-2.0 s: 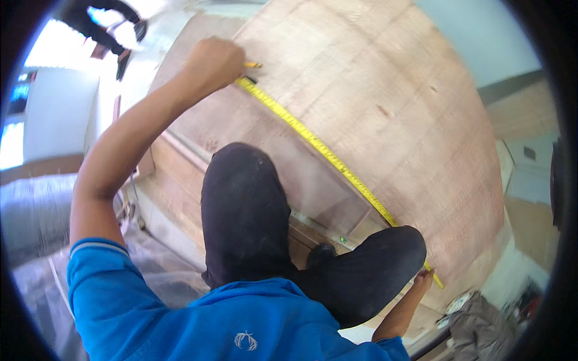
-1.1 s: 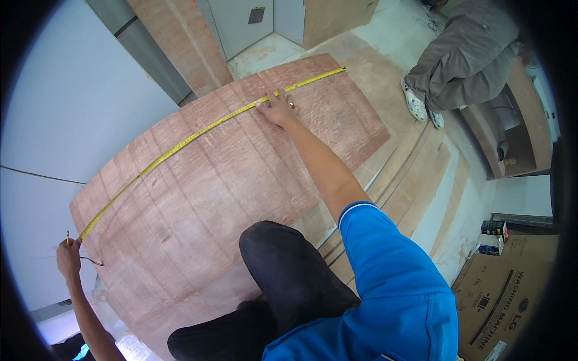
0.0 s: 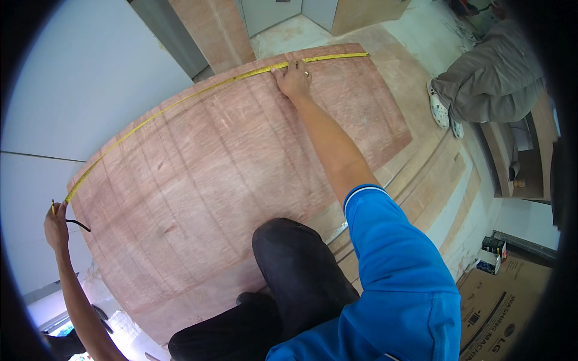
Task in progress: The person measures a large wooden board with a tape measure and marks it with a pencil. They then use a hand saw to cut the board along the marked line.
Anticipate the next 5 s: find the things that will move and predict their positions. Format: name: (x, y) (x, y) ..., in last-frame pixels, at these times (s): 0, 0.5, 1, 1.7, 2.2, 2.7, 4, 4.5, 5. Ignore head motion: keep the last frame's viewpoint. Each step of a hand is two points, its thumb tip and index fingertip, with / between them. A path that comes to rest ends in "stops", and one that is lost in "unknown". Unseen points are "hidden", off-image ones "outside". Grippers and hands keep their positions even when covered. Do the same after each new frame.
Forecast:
yellow tape measure: (199, 93) (176, 106) (162, 108) (165, 104) (157, 111) (249, 149) outside hidden hidden
yellow pencil: (53, 208) (57, 193) (61, 179) (64, 179) (62, 184) (118, 201) hidden hidden hidden
left hand: (62, 203)/(61, 212) (72, 210)/(67, 213) (68, 188)/(63, 192) (63, 184)/(61, 187) (64, 188)/(60, 192) (127, 209)/(118, 207) outside unknown
right hand: (272, 69)/(291, 60) (274, 70)/(284, 54) (292, 61)/(304, 50) unknown

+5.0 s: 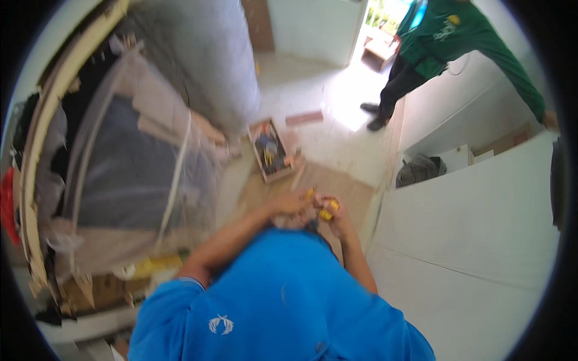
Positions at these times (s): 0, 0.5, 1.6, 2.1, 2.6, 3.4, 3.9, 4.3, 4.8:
yellow pencil: (310, 193) (250, 243) hidden (350, 282) (317, 266) (269, 238) (252, 185) hidden hidden
hand saw with orange handle: (285, 163) (285, 163) (285, 163) (285, 163) (279, 165) (256, 274) (269, 324) (310, 322) (288, 279)
left hand: (313, 198)/(312, 199) (251, 247)/(256, 237) (280, 240)/(284, 236) (341, 269)/(344, 271) (326, 208)/(321, 211) (259, 262)/(256, 255) (271, 311)/(268, 306) (316, 310)/(316, 306) (296, 261)/(294, 258)
right hand: (325, 205)/(323, 196) (359, 274)/(357, 271) (374, 172)/(375, 175) (306, 156)/(297, 150) (311, 161)/(310, 164) (273, 240)/(272, 244) (250, 186)/(255, 185) (205, 223)/(210, 220) (175, 260)/(178, 256)

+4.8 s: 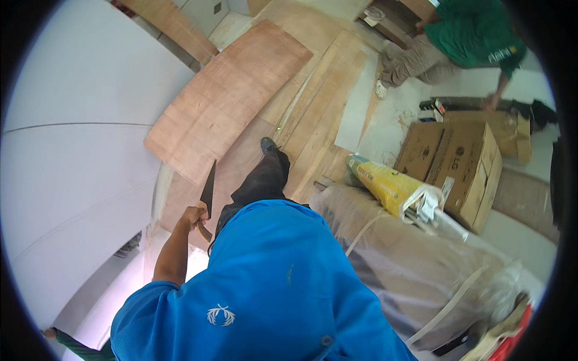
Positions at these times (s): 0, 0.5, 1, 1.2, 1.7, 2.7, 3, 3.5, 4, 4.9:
large plywood board: (228, 95) (228, 95) (228, 95) (228, 95) (228, 95) (228, 95) (209, 112) (212, 116) (223, 118) (221, 133)
hand saw with orange handle: (207, 197) (229, 161) (262, 212) (293, 221) (278, 208) (256, 206) (292, 217) (328, 212) (316, 220) (208, 227)
left hand: (204, 208)/(206, 211) (224, 175)/(223, 178) (267, 223)/(268, 227) (298, 231)/(298, 235) (281, 219)/(282, 220) (250, 213)/(256, 219) (283, 219)/(286, 224) (317, 216)/(318, 216) (313, 228)/(313, 227) (227, 240)/(218, 239)
right hand: (340, 224)/(338, 224) (363, 183)/(362, 185) (360, 127)/(362, 130) (356, 117)/(354, 118) (340, 105)/(333, 105) (313, 96)/(314, 93) (216, 83)/(205, 73) (195, 91)/(190, 88) (221, 114)/(220, 110) (210, 137)/(207, 134)

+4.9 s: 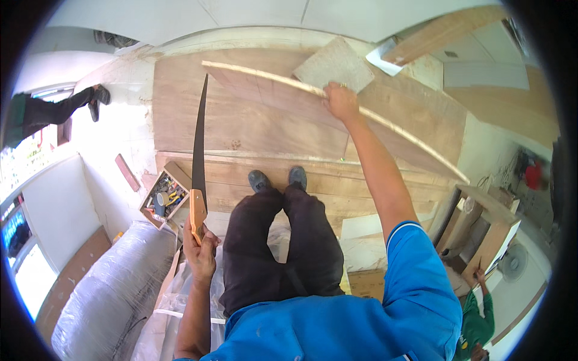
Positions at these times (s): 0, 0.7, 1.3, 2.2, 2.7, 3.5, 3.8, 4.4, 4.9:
large plywood board: (334, 113) (327, 93) (332, 92) (334, 93) (329, 91) stops
hand saw with orange handle: (199, 171) (250, 101) (239, 120) (234, 137) (238, 144) (237, 146) (237, 134) (239, 137) (241, 118)
left hand: (210, 232)/(197, 211) (246, 146)/(237, 132) (240, 156)/(229, 143) (236, 164)/(227, 151) (239, 177)/(232, 163) (237, 174)/(230, 163) (236, 164)/(229, 151) (238, 165)/(231, 152) (244, 144)/(235, 127)
right hand: (325, 102)/(327, 95) (322, 93)/(329, 75) (263, 73)/(263, 60) (265, 71)/(261, 61) (261, 71)/(261, 61) (261, 72)/(260, 63) (259, 74)/(258, 65) (261, 75)/(257, 67) (260, 76)/(266, 61)

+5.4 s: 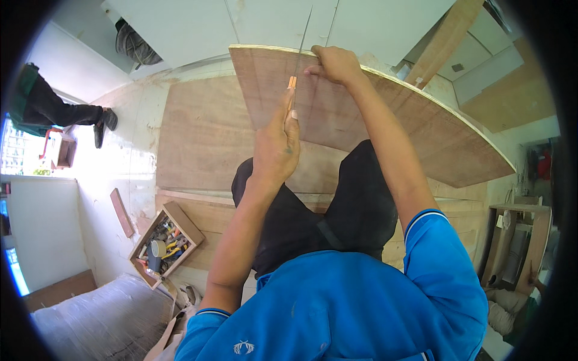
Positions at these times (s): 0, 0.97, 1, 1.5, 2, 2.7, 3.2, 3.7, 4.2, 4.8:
hand saw with orange handle: (294, 77) (283, 141) (281, 152) (274, 160) (277, 157) (282, 155) (282, 152) (281, 161) (281, 149) (290, 130)
left hand: (293, 114)/(289, 90) (278, 189)/(276, 156) (277, 192)/(274, 160) (270, 201)/(270, 169) (277, 190)/(275, 158) (279, 209)/(273, 183) (281, 202)/(275, 175) (280, 209)/(275, 183) (282, 198)/(276, 171) (286, 181)/(279, 156)

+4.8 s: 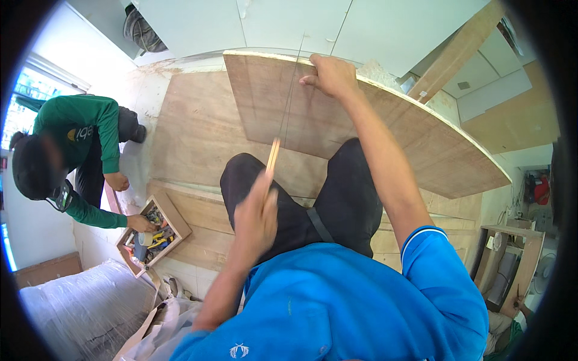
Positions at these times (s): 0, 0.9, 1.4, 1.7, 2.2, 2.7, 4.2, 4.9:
hand saw with orange handle: (279, 134) (278, 140) (279, 145) (293, 57) (290, 54) (289, 54) (291, 49) (279, 150)
left hand: (271, 185)/(265, 159) (278, 190)/(270, 162) (278, 194)/(272, 167) (290, 105)/(285, 80) (293, 90)/(286, 70) (292, 92)/(286, 70) (290, 92)/(285, 68) (279, 192)/(271, 165)

